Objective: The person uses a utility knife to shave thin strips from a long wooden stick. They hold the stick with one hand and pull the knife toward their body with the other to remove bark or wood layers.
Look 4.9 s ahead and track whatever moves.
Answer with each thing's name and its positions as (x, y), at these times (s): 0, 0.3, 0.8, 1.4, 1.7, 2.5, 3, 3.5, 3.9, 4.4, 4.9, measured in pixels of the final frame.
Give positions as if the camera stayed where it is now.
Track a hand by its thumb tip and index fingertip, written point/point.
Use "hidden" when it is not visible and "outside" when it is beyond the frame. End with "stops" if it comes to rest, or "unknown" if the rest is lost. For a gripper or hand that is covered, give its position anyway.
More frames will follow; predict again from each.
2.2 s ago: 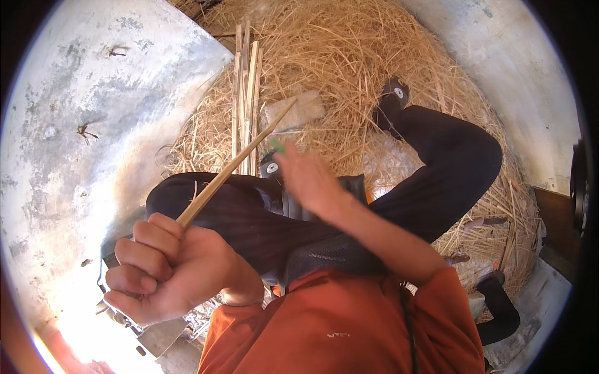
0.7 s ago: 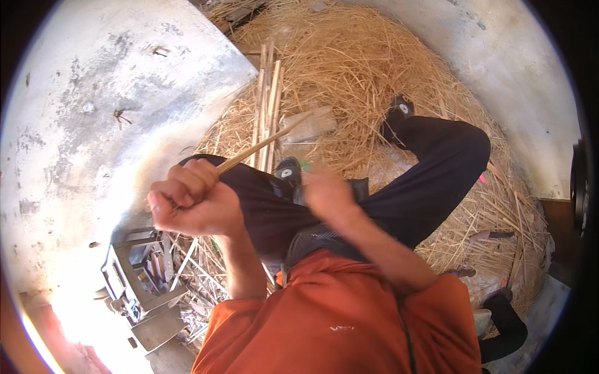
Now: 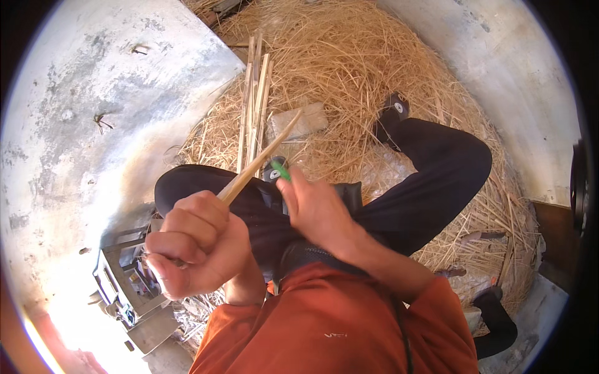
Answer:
long wooden stick: (259, 161) (249, 151) (242, 155) (242, 149) (240, 146) (253, 144) (268, 148) (254, 146) (262, 154) (243, 141) (236, 147)
green-handled utility knife: (281, 170) (276, 168) (281, 149) (301, 143) (260, 187) (283, 145) (297, 150) (273, 147) (269, 159) (263, 181) (258, 177)
left hand: (144, 258)/(192, 253) (131, 248)/(173, 247) (127, 242)/(168, 241) (121, 244)/(163, 242) (121, 246)/(171, 244) (117, 234)/(174, 223) (137, 249)/(192, 245) (114, 241)/(162, 234) (129, 245)/(175, 235) (121, 236)/(164, 240) (124, 236)/(165, 238)
right hand: (287, 176)/(298, 176) (281, 179)/(294, 179) (286, 162)/(298, 160) (300, 155)/(309, 157) (259, 204)/(272, 198) (284, 158)/(294, 157) (292, 165)/(304, 164) (279, 160)/(290, 158) (326, 145)/(329, 144) (267, 188)/(276, 180) (261, 193)/(277, 189)

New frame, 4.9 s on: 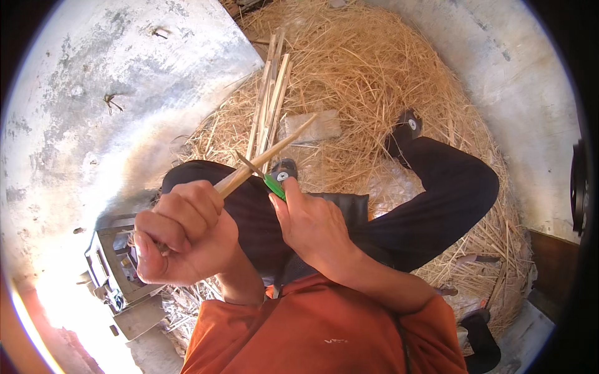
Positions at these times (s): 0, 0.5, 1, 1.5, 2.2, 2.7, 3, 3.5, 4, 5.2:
long wooden stick: (265, 157) (286, 164) (283, 150) (270, 174) (285, 165) (272, 143) (283, 150) (277, 155) (269, 153) (264, 142)
green-handled utility knife: (273, 185) (331, 155) (285, 188) (276, 214) (317, 170) (291, 183) (296, 165) (291, 174) (275, 186) (313, 148)
left hand: (136, 242)/(179, 246) (167, 258)/(219, 258) (150, 250)/(202, 248) (172, 246)/(190, 228) (155, 265)/(198, 240) (114, 227)/(171, 207) (136, 244)/(199, 226) (133, 244)/(192, 226) (128, 246)/(192, 225) (119, 233)/(172, 225)
right hand: (276, 201)/(292, 198) (330, 167)/(331, 164) (285, 205)/(299, 202) (285, 226)/(302, 225) (314, 177)/(323, 181) (291, 195)/(302, 196) (291, 179)/(305, 181) (294, 184)/(307, 184) (275, 199)/(290, 202) (312, 155)/(320, 159)

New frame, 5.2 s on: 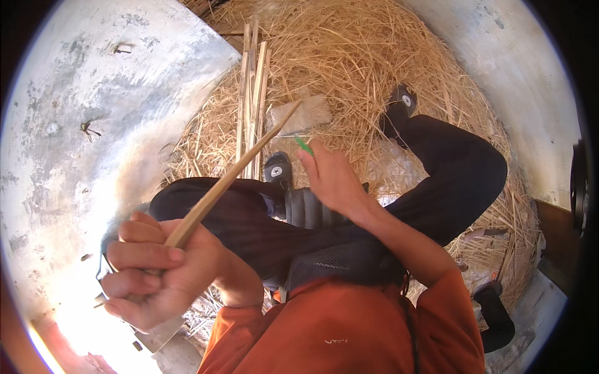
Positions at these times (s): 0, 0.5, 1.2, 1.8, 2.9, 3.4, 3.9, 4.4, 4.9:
long wooden stick: (239, 166) (249, 161) (234, 164) (242, 153) (239, 145) (214, 151) (243, 152) (252, 147) (263, 142)
green-handled utility knife: (304, 146) (294, 136) (342, 125) (305, 120) (320, 104) (294, 125) (292, 145) (292, 131) (318, 122)
left hand: (109, 299)/(156, 279) (107, 294)/(157, 272) (99, 273)/(143, 269) (94, 277)/(135, 268) (86, 253)/(112, 264) (85, 239)/(122, 250) (107, 296)/(160, 261) (98, 286)/(148, 265) (80, 277)/(131, 254)
right hand: (303, 154)/(314, 156) (294, 144)/(306, 145) (337, 131)/(342, 135) (304, 126)/(314, 125) (321, 107)/(328, 111) (292, 132)/(304, 136) (287, 158)/(299, 158) (294, 138)/(306, 141) (311, 134)/(318, 132)

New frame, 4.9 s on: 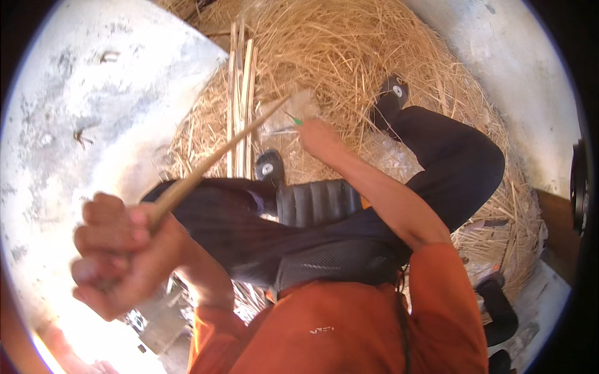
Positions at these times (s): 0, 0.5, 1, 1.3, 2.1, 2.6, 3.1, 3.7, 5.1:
long wooden stick: (221, 152) (203, 155) (198, 159) (213, 155) (218, 161) (210, 152) (212, 152) (183, 169) (148, 158)
green-handled utility knife: (297, 121) (266, 135) (267, 129) (277, 115) (300, 93) (284, 116) (303, 114) (259, 131) (246, 148)
left hand: (70, 290)/(110, 267) (71, 267)/(106, 266) (70, 268)/(105, 266) (72, 275)/(111, 275) (75, 290)/(103, 295) (78, 283)/(109, 285) (67, 266)/(92, 271) (89, 295)/(119, 271) (59, 262)/(77, 220)
right hand: (291, 134)/(298, 131) (268, 140)/(280, 139) (268, 135)/(279, 134) (278, 120)/(288, 121) (298, 100)/(304, 103) (284, 117)/(293, 117) (307, 122)/(311, 124) (252, 140)/(270, 146) (242, 161)/(252, 157)

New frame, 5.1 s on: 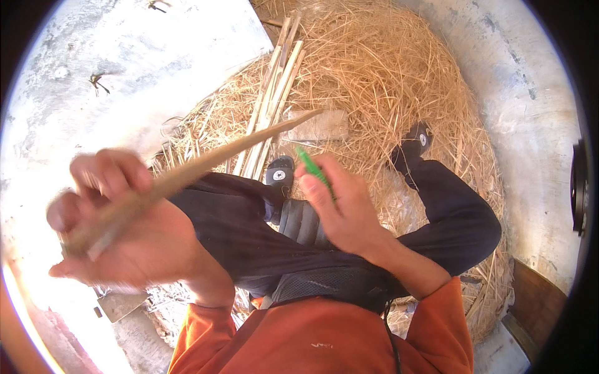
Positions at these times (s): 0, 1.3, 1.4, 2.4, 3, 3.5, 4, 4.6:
long wooden stick: (225, 152) (289, 144) (285, 146) (291, 166) (282, 159) (261, 159) (278, 168) (296, 166)
green-handled utility knife: (311, 166) (288, 160) (284, 151) (297, 170) (309, 166) (275, 166) (285, 180) (308, 158)
left hand: (59, 260)/(95, 207) (197, 211)/(226, 220) (192, 208)/(221, 217) (181, 246)/(218, 249) (158, 224)/(199, 233) (142, 225)/(184, 230) (164, 244)/(217, 242) (180, 246)/(230, 247)
right hand: (306, 180)/(311, 176) (291, 166)/(302, 165) (289, 162)/(300, 162) (294, 183)/(305, 182) (308, 175)/(314, 182) (277, 177)/(288, 177) (289, 188)/(296, 188) (307, 163)/(315, 166)

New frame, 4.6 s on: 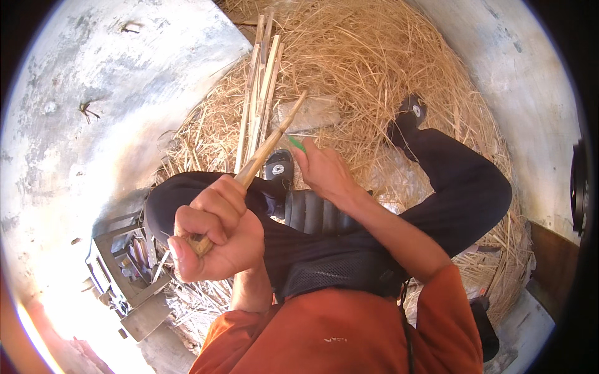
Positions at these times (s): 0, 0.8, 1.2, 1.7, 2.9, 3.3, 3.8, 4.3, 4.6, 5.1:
long wooden stick: (268, 146) (238, 165) (264, 141) (243, 162) (287, 162) (258, 149) (254, 142) (271, 145) (261, 136) (279, 140)
green-handled utility knife: (296, 144) (286, 113) (314, 112) (309, 99) (314, 133) (294, 141) (283, 163) (307, 142) (273, 175) (306, 140)
left hand: (164, 240)/(216, 238) (145, 201)/(185, 209) (153, 183)/(199, 195) (114, 255)/(167, 256) (167, 242)/(221, 234) (136, 226)/(182, 228) (133, 236)/(183, 237) (146, 250)/(205, 243) (141, 255)/(199, 226) (157, 266)/(208, 220)
right hand: (294, 149)/(305, 151) (287, 119)/(294, 123) (306, 123)/(315, 122) (310, 108)/(316, 121) (309, 147)/(320, 149) (295, 146)/(305, 154) (282, 171)/(294, 178) (300, 146)/(311, 151) (269, 183)/(281, 189) (308, 144)/(318, 151)

